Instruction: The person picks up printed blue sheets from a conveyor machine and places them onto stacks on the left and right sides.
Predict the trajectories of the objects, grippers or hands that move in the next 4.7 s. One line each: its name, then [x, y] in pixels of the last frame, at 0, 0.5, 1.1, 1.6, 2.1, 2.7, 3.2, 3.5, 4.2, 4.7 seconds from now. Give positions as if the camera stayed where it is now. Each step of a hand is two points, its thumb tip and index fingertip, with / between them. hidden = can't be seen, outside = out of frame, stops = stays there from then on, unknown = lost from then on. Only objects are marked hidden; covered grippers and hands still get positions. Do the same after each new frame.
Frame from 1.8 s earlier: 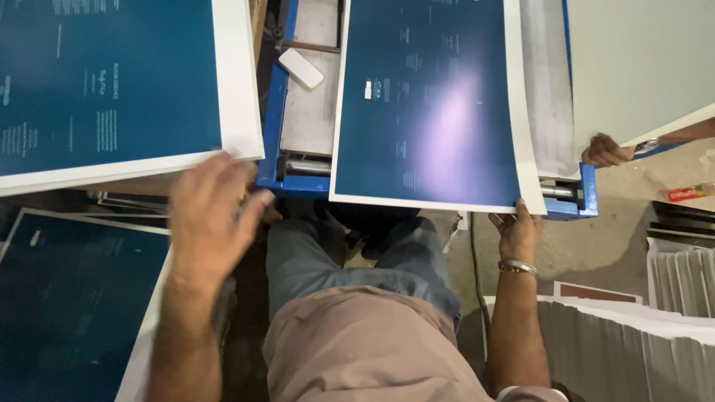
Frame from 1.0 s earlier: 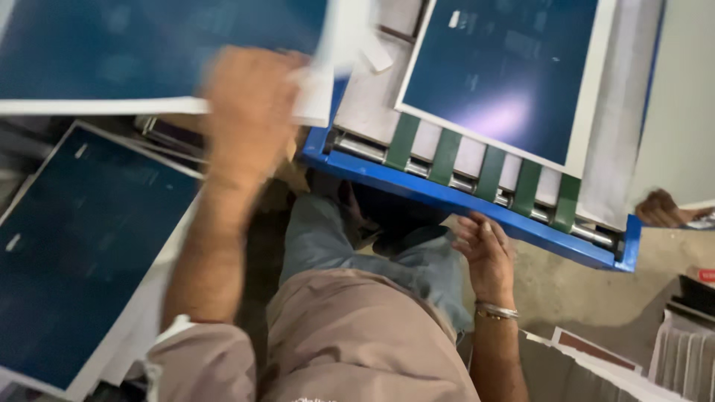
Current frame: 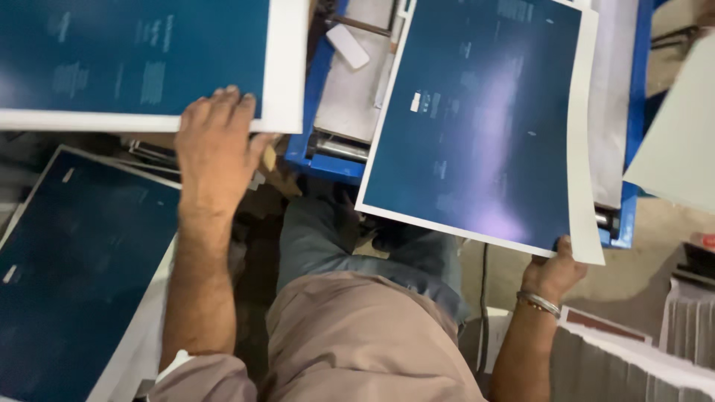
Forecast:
blue printed sheet: [483, 117] [478, 142] [487, 105] [497, 67] [497, 67] [497, 67] hidden hidden hidden hidden
blue printed sheet: [140, 56] [140, 56] [166, 43] [169, 34] [156, 29] [402, 115] [495, 126] [485, 132] [496, 78] [496, 78]
blue printed sheet: hidden hidden hidden hidden hidden [151, 41] [184, 47] [187, 47] [165, 42] [202, 56]
left hand: [276, 135]/[251, 94] [252, 127]/[238, 107] [258, 135]/[242, 110] [234, 123]/[214, 101] [217, 101]/[214, 74] [314, 188]/[294, 140] [256, 143]/[244, 118] [247, 141]/[238, 120] [254, 142]/[241, 113] [314, 165]/[316, 140]
right hand: [565, 240]/[575, 228] [546, 276]/[554, 269] [544, 214]/[543, 205] [490, 231]/[480, 224] [457, 214]/[445, 202] [524, 202]/[536, 186] [557, 263]/[571, 263] [544, 280]/[554, 272] [508, 214]/[498, 207] [451, 213]/[434, 195]

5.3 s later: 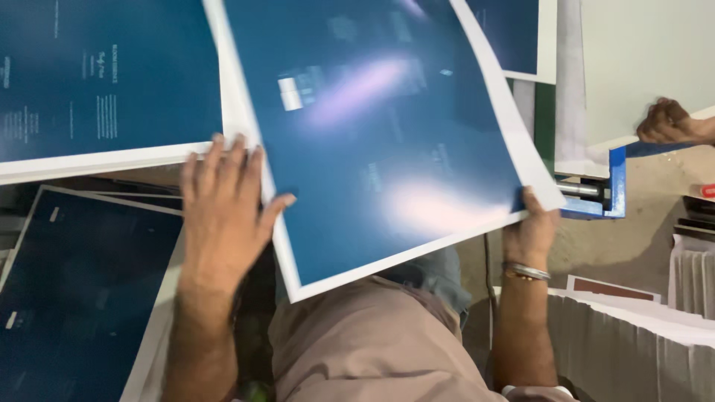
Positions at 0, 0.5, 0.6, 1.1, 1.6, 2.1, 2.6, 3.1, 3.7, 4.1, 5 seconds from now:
blue printed sheet: [374, 128] [467, 116] [462, 123] [456, 126] [452, 86] [452, 86] [452, 86] hidden hidden hidden hidden
blue printed sheet: [109, 76] [136, 78] [140, 80] [137, 83] [117, 82] [173, 107] [356, 135] [467, 126] [458, 156] [452, 115] [429, 57]
left hand: [291, 199]/[257, 150] [244, 164]/[225, 130] [241, 166]/[223, 131] [244, 154]/[219, 136] [238, 157]/[222, 128] [336, 183]/[333, 152] [424, 354]/[435, 300] [386, 278]/[386, 276] [373, 262]/[376, 265] [378, 260]/[378, 266] [259, 236]/[249, 227]
right hand: [526, 190]/[536, 170] [560, 229]/[571, 224] [555, 244]/[564, 238] [552, 239]/[562, 235] [502, 208]/[489, 203] [434, 211]/[417, 193] [519, 191]/[528, 173] [564, 240]/[576, 236] [546, 276]/[552, 266] [553, 226]/[560, 220] [483, 212]/[471, 206]

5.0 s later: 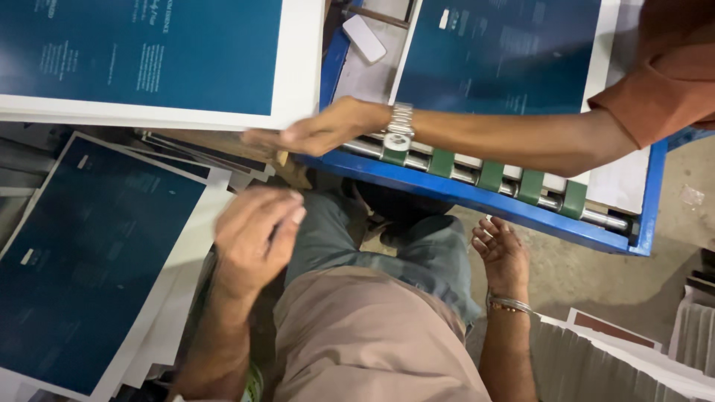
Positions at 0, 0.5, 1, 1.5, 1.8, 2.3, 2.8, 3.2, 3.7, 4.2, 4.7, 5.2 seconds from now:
blue printed sheet: [151, 54] [171, 55] [342, 89] [502, 122] [493, 134] [497, 99] [534, 53] [534, 53] [534, 53] [534, 53] hidden hidden
blue printed sheet: hidden hidden [95, 42] [95, 42] [187, 57] [179, 58] [178, 48] [181, 48] [152, 32] [285, 97] [484, 118] [505, 99]
blue printed sheet: hidden hidden hidden hidden hidden hidden hidden hidden hidden [72, 32] [72, 32] [182, 35]
left hand: [300, 206]/[293, 196] [262, 139]/[251, 115] [442, 237]/[456, 209] [286, 143]/[266, 94] [264, 141]/[258, 118] [268, 137]/[263, 119] [268, 132]/[260, 113] [263, 152]/[258, 121] [199, 84]/[192, 81] [444, 228]/[447, 196] [288, 154]/[255, 100] [263, 145]/[262, 113]
right hand: [506, 227]/[494, 220] [494, 229]/[482, 220] [469, 197]/[461, 179] [573, 239]/[584, 233] [560, 266]/[571, 258] [552, 208]/[550, 205] [490, 216]/[478, 209] [484, 218]/[472, 210] [470, 206]/[456, 196] [457, 203]/[442, 189] [583, 247]/[591, 236] [592, 213]/[601, 205]

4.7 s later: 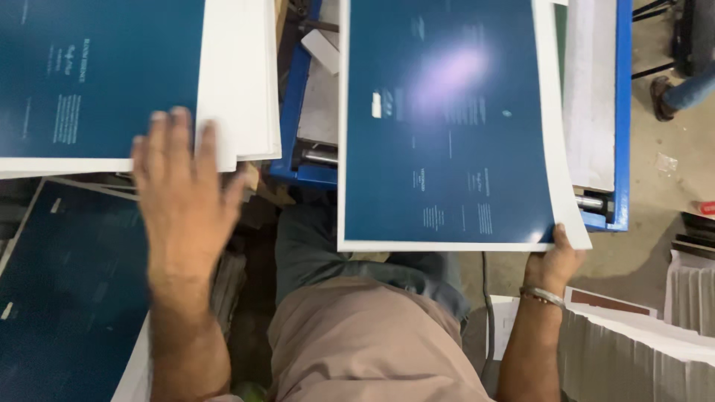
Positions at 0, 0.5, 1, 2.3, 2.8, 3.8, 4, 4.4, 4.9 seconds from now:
blue printed sheet: [449, 112] [468, 90] [457, 61] [457, 61] hidden hidden hidden hidden hidden
blue printed sheet: [109, 76] [122, 75] [52, 103] [468, 111] [472, 119] [446, 39] stops
blue printed sheet: hidden hidden hidden [103, 63] [141, 46] [108, 67] [108, 65] [117, 73] [154, 85]
left hand: [253, 176]/[211, 128] [227, 169]/[220, 139] [211, 173]/[207, 130] [217, 162]/[204, 140] [213, 154]/[200, 140] [210, 171]/[200, 143] [215, 176]/[193, 141] [211, 183]/[189, 150] [292, 185]/[291, 154]
right hand: [560, 226]/[566, 214] [565, 191]/[572, 182] [486, 192]/[472, 187] [553, 237]/[559, 229] [547, 258]/[555, 249] [508, 204]/[497, 198] [499, 207]/[489, 201] [483, 212]/[473, 207] [406, 209]/[384, 187]

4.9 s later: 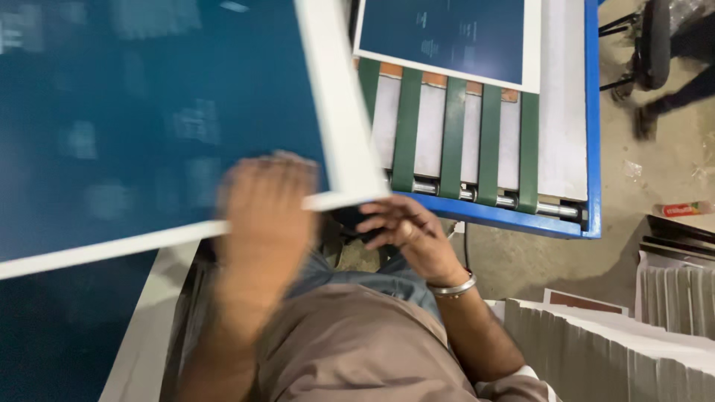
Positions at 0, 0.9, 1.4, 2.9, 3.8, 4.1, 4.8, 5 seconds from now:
blue printed sheet: [168, 112] [449, 133] [432, 96] [388, 10] hidden hidden hidden hidden
blue printed sheet: hidden [125, 120] [73, 106] outside [466, 124] [486, 96] [505, 40] [505, 40]
blue printed sheet: hidden hidden hidden outside [113, 62] [115, 52] [140, 40] [133, 45]
left hand: [297, 202]/[295, 172] [246, 186]/[230, 168] [252, 186]/[224, 168] [354, 241]/[359, 205] [212, 176]/[202, 152] [211, 178]/[202, 159] [220, 189]/[204, 156] [212, 178]/[190, 149]
right hand: [407, 222]/[383, 200] [552, 251]/[556, 241] [542, 192]/[547, 181] [428, 192]/[420, 180] [527, 253]/[534, 245] [524, 215]/[533, 209] [458, 215]/[450, 209] [446, 223]/[438, 217]

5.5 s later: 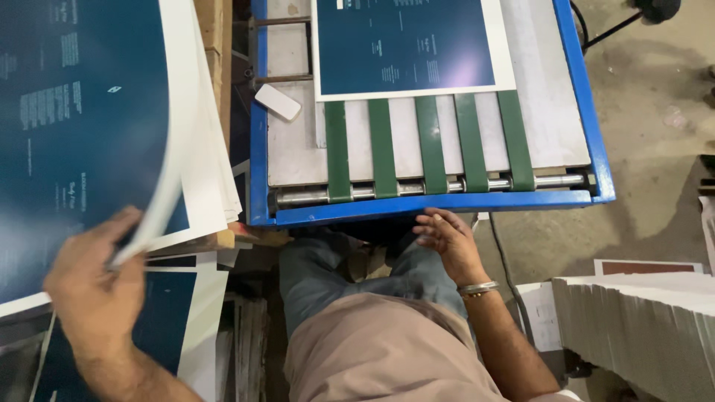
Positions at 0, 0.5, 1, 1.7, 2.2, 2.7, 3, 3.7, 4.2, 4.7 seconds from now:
blue printed sheet: [84, 140] [187, 178] [385, 108] [383, 104] [357, 88] [357, 88] [357, 88] hidden hidden hidden
blue printed sheet: hidden outside outside [95, 187] [92, 192] [171, 201] [295, 159] [412, 134] [413, 125] [408, 95]
blue printed sheet: hidden hidden hidden hidden hidden outside outside [84, 191] [101, 185] [67, 205]
left hand: [142, 242]/[129, 209] [357, 269]/[337, 226] [203, 240]/[182, 210] [184, 244]/[174, 232] [185, 269]/[171, 231] [353, 268]/[333, 218] [287, 266]/[248, 226] [190, 238]/[173, 230] [183, 241]/[174, 230] [204, 263]/[170, 228]
right hand: [437, 216]/[426, 210] [387, 215]/[385, 203] [533, 183]/[543, 168] [526, 168]/[528, 160] [447, 200]/[436, 196] [372, 245]/[357, 219] [455, 187]/[461, 165] [534, 227]/[540, 216] [532, 210]/[536, 201] [495, 193]/[483, 190]

